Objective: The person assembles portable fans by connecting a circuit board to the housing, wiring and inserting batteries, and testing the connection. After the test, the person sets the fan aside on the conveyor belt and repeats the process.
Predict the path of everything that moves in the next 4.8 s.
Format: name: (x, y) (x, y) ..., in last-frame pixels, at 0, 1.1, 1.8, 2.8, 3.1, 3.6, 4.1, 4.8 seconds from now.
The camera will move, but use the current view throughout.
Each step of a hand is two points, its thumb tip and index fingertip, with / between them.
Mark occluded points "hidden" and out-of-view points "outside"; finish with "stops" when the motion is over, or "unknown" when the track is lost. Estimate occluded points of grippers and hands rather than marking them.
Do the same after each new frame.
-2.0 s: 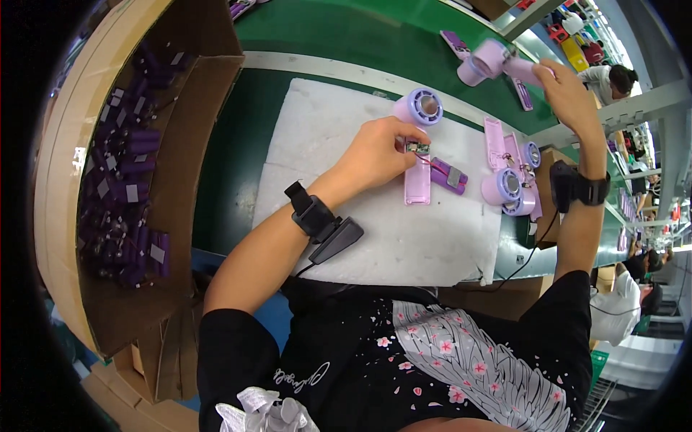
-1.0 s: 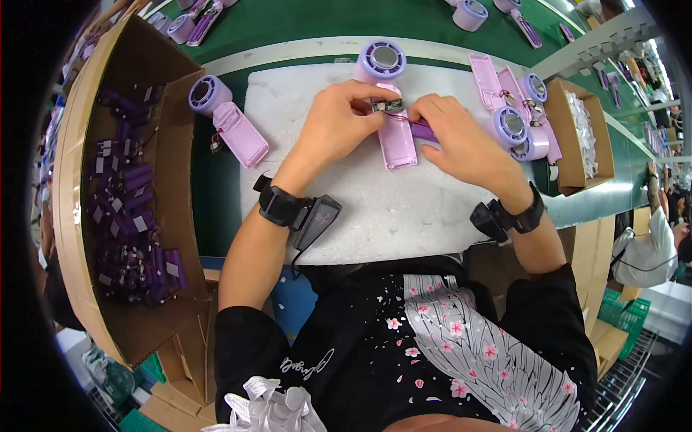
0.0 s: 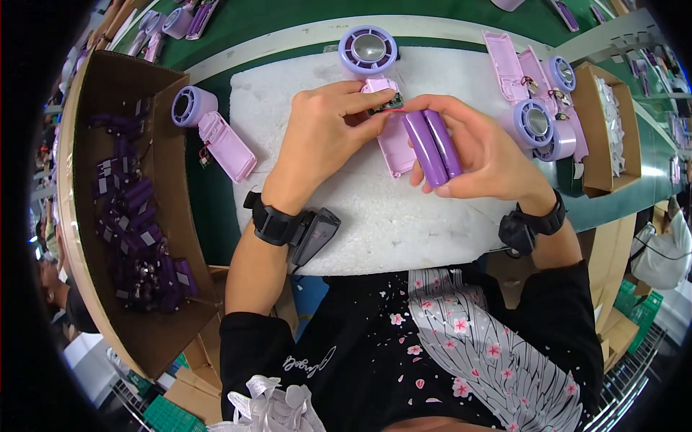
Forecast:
lilac handheld fan: (381, 92) (385, 97) (382, 91) (383, 126) (381, 130) outside stops
purple battery pack: (432, 147) (401, 150) (395, 140) (393, 184) (387, 185) outside stops
lilac handheld fan: hidden hidden hidden (195, 30) (195, 30) (195, 30) (207, 12) (233, 22)
left hand: (382, 116)/(388, 91) (379, 119)/(394, 99) (383, 129)/(388, 96) (376, 174)/(381, 126) (373, 174)/(379, 123) (343, 93)/(322, 48) (217, 38)/(194, 34) (247, 45)/(239, 46)
right hand: (440, 196)/(404, 106) (418, 181)/(401, 141) (405, 170)/(403, 132) (397, 185)/(385, 158) (387, 214)/(375, 163) (416, 149)/(410, 123) (419, 152)/(416, 129) (416, 166)/(412, 147)

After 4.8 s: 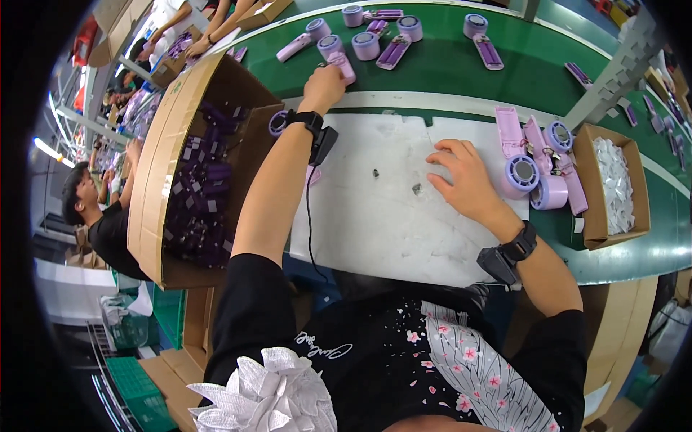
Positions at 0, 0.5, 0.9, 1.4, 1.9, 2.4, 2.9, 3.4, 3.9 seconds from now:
lilac handheld fan: (337, 59) (429, 154) stops
purple battery pack: hidden hidden hidden hidden hidden (290, 114) (471, 153) (464, 171) (459, 173)
small green circuit board: hidden (409, 163) (409, 163) (409, 163) (409, 163) (409, 163) (409, 163) (430, 154) (433, 159)
left hand: (346, 80)/(340, 79) (412, 202)/(409, 192) (240, 133)/(238, 126) (243, 139)/(245, 136) (236, 135)/(238, 132) (263, 98)/(263, 90) (426, 157)/(422, 133) (439, 171)/(444, 151) (435, 167)/(439, 153)
right hand: (434, 176)/(433, 163) (441, 165)/(449, 136) (440, 171)/(442, 147) (442, 169)/(444, 151) unknown

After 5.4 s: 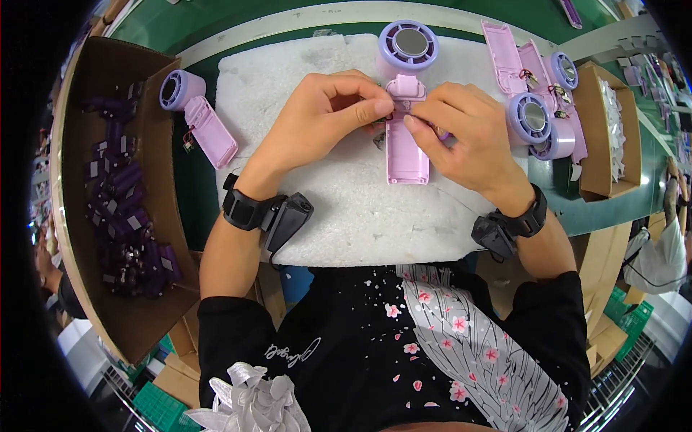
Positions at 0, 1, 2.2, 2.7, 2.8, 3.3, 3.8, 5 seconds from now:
purple battery pack: (444, 135) (446, 135) (444, 131) (445, 121) (444, 120) (442, 117) (455, 112) (457, 119)
small green circuit board: (386, 112) (381, 96) (400, 97) (410, 97) (408, 98) (410, 98) (413, 98) (412, 106)
left hand: (387, 110)/(389, 110) (378, 122)/(387, 86) (383, 118)/(404, 81) (383, 111)/(395, 88) (384, 111)/(395, 89) (383, 110)/(393, 92) (391, 121)/(404, 89) (391, 125)/(404, 93)
right hand: (408, 124)/(417, 113) (412, 124)/(407, 112) (410, 112)/(416, 80) (409, 110)/(410, 78) (409, 110)/(408, 78) (406, 110)/(406, 82) (418, 104)/(423, 86) (422, 110)/(423, 96)

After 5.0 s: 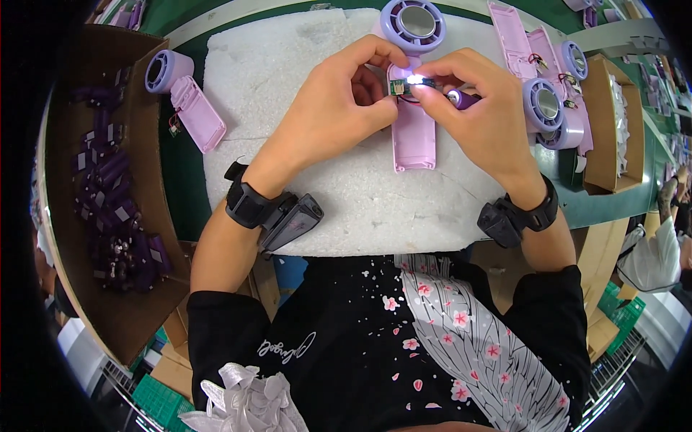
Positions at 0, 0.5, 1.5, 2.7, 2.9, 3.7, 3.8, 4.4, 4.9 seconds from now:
lilac handheld fan: (412, 80) (410, 81) (408, 89) (406, 86) (407, 84) (388, 68) (396, 66) (390, 60) (377, 77)
purple battery pack: (463, 99) (458, 106) (458, 112) (454, 110) (457, 105) (441, 103) (453, 105) (443, 100) (430, 114)
small green circuit board: (411, 85) (410, 91) (410, 102) (401, 91) (409, 90) (390, 78) (394, 78) (386, 74) (376, 89)
left hand: (389, 104)/(402, 70) (388, 105)/(404, 72) (393, 120)/(416, 77) (389, 108)/(413, 70) (388, 91)/(410, 67) (370, 98)/(400, 67) (372, 97)/(402, 66) (367, 96)/(396, 63) (356, 110)/(386, 77)
right hand: (423, 89)/(424, 73) (421, 95)/(419, 77) (424, 108)/(418, 93) (416, 97)/(415, 78) (414, 92)/(418, 75) (430, 122)/(446, 93) (451, 116)/(465, 94) (459, 120)/(464, 114) (448, 134)/(453, 131)

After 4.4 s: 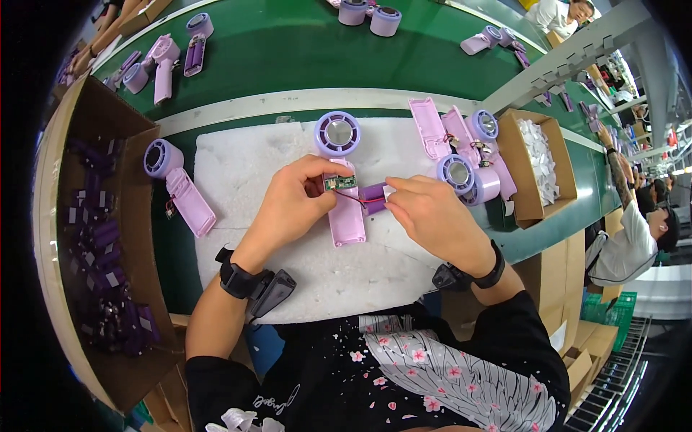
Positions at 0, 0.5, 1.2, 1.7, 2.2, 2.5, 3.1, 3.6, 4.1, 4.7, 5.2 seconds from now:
lilac handheld fan: (342, 174) (336, 185) (336, 196) (340, 184) (341, 187) (341, 188) (336, 193) (342, 186) (333, 189) (316, 190) (307, 211)
purple battery pack: (378, 197) (371, 207) (371, 217) (375, 205) (376, 207) (375, 210) (371, 214) (381, 202) (386, 218) stops
small green circuit board: (339, 183) (334, 193) (334, 202) (337, 191) (339, 192) (340, 192) (335, 198) (341, 191) (331, 195) (317, 198) (307, 216)
lilac handheld fan: (351, 11) (351, 11) (351, 11) (351, 11) (351, 11) (351, 11) (351, 11) (351, 11) (351, 11) (351, 11) (401, 30)
left hand: (328, 199)/(346, 174) (321, 208)/(340, 184) (321, 216)/(340, 193) (322, 204)/(343, 183) (330, 206)/(346, 185) (329, 207)/(345, 186) (327, 211)/(342, 191) (331, 204)/(348, 184) (317, 209)/(337, 189) (307, 208)/(321, 186) (305, 227)/(315, 211)
right hand: (390, 208)/(394, 204) (384, 219)/(387, 216) (385, 225)/(387, 217) (388, 212)/(392, 207) (391, 213)/(389, 205) (391, 218)/(394, 213) (423, 201)/(425, 197) (389, 211)/(397, 204) (525, 154)/(534, 152) (433, 28)/(441, 7) (423, 34)/(440, 22)

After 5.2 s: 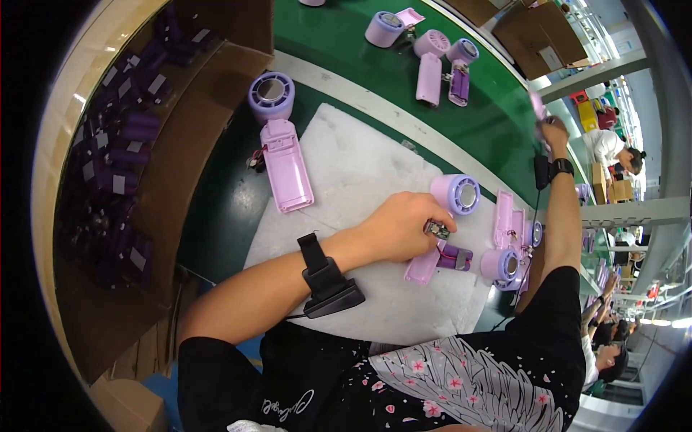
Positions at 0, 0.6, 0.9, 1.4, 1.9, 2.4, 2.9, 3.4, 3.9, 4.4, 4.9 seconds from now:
lilac handheld fan: (439, 225) (427, 243) (435, 231) (437, 229) (426, 238) (429, 246) (440, 238) (448, 219) (451, 210) (463, 211) (463, 211)
purple battery pack: (455, 258) (455, 258) (455, 258) (455, 258) (455, 258) (455, 258) (455, 258) (455, 240) (451, 258) (457, 258) (429, 239)
small green circuit board: (437, 229) (433, 229) (434, 233) (436, 231) (428, 242) (435, 238) (439, 239) (447, 221) (448, 214) (461, 215) (467, 216)
lilac handheld fan: (542, 117) (321, 116) (320, 125) stops
lilac handheld fan: (430, 65) (430, 65) (446, 79) (445, 17) (428, 35) (318, 85) (349, 74) stops
lilac handheld fan: (389, 27) (389, 27) (389, 27) (389, 27) (415, 68) (347, 142) (372, 121) stops
left hand: (428, 237)/(448, 228) (425, 240)/(444, 228) (424, 245)/(442, 233) (426, 242)/(444, 232) (419, 253)/(437, 240) (425, 250)/(443, 237) (428, 252)/(449, 239) (438, 229)/(453, 215) (438, 220)/(458, 207) (451, 220)/(472, 207) (456, 217)/(472, 206)
right hand: (534, 119)/(547, 116) (306, 130)/(340, 98) (420, 74)/(449, 66) (436, 25)/(456, 26) (410, 49)/(428, 49) (338, 145)/(333, 86) (389, 166)/(380, 94) (458, 259)/(466, 233) (471, 284)/(462, 224) (473, 291)/(480, 223) (443, 269)/(462, 227)

